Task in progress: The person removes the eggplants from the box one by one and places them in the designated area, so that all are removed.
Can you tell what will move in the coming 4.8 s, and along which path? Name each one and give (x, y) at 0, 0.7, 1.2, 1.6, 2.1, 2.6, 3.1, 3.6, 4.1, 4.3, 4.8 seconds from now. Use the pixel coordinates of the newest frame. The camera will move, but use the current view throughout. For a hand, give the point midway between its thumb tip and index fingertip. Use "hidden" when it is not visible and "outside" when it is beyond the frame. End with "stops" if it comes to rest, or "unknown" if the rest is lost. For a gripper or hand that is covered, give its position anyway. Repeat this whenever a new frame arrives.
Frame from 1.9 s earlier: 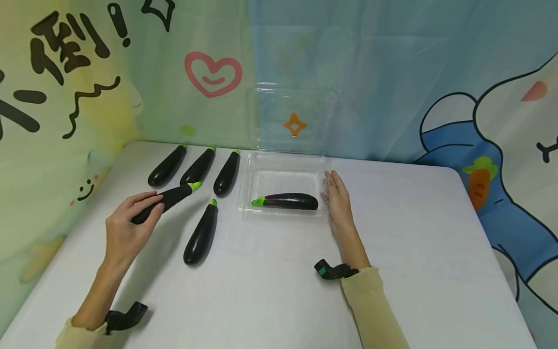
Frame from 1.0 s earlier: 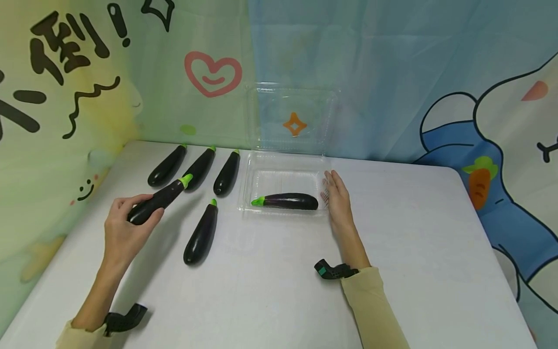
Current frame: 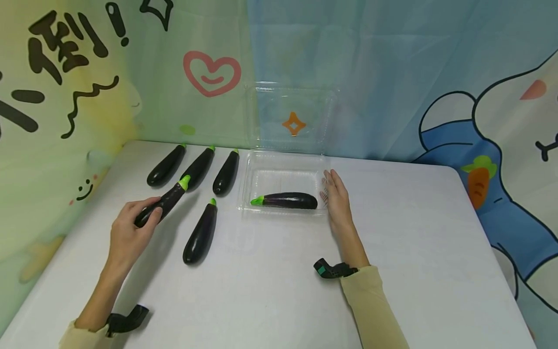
dark purple eggplant with green stem: (162, 204) (169, 209) (166, 210) (166, 214) (167, 216) stops
left hand: (170, 203) (181, 210) (178, 211) (178, 214) (178, 216) stops

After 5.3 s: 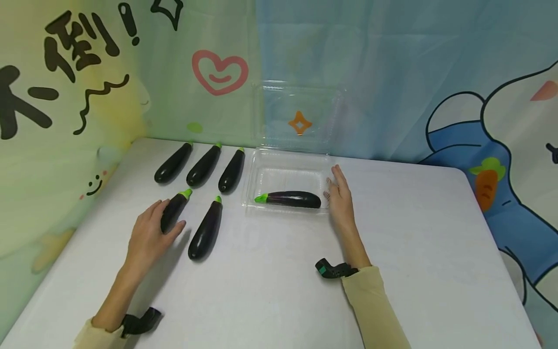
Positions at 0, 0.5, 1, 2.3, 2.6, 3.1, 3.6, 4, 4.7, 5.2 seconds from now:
dark purple eggplant with green stem: (173, 212) (157, 216) stops
dark purple eggplant with green stem: (289, 199) (289, 199) (289, 199) (292, 199) (287, 186) (236, 173) (183, 181) (170, 188) (146, 183) (138, 179)
left hand: (189, 211) (241, 215) (278, 211) (320, 199) (315, 188) (264, 171) (209, 173) (197, 178) (169, 170) (155, 166)

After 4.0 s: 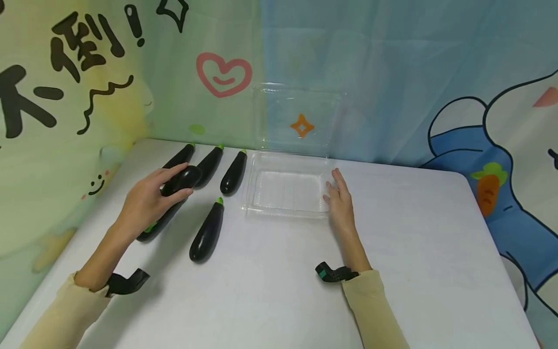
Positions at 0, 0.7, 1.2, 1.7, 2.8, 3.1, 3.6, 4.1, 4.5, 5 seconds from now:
dark purple eggplant with green stem: (173, 189) (148, 184) (140, 180) (134, 180) (129, 173) (135, 173) (138, 174) (143, 177) stops
left hand: (200, 179) (172, 171) (158, 166) (144, 165) (129, 172) (135, 180) (143, 185) (155, 182) stops

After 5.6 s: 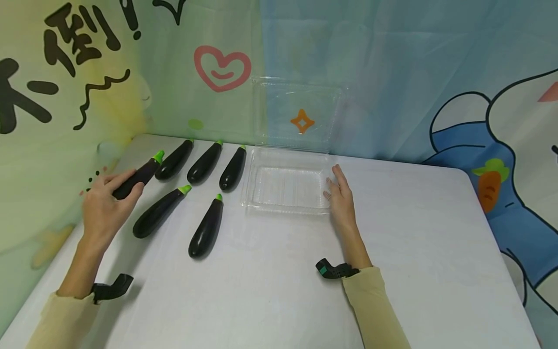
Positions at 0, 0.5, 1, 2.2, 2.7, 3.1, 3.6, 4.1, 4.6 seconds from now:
dark purple eggplant with green stem: (138, 177) (139, 184) (138, 187) (144, 202) (143, 203) (140, 203) stops
left hand: (149, 177) (147, 180) (152, 189) (157, 199) (156, 199) (152, 199) stops

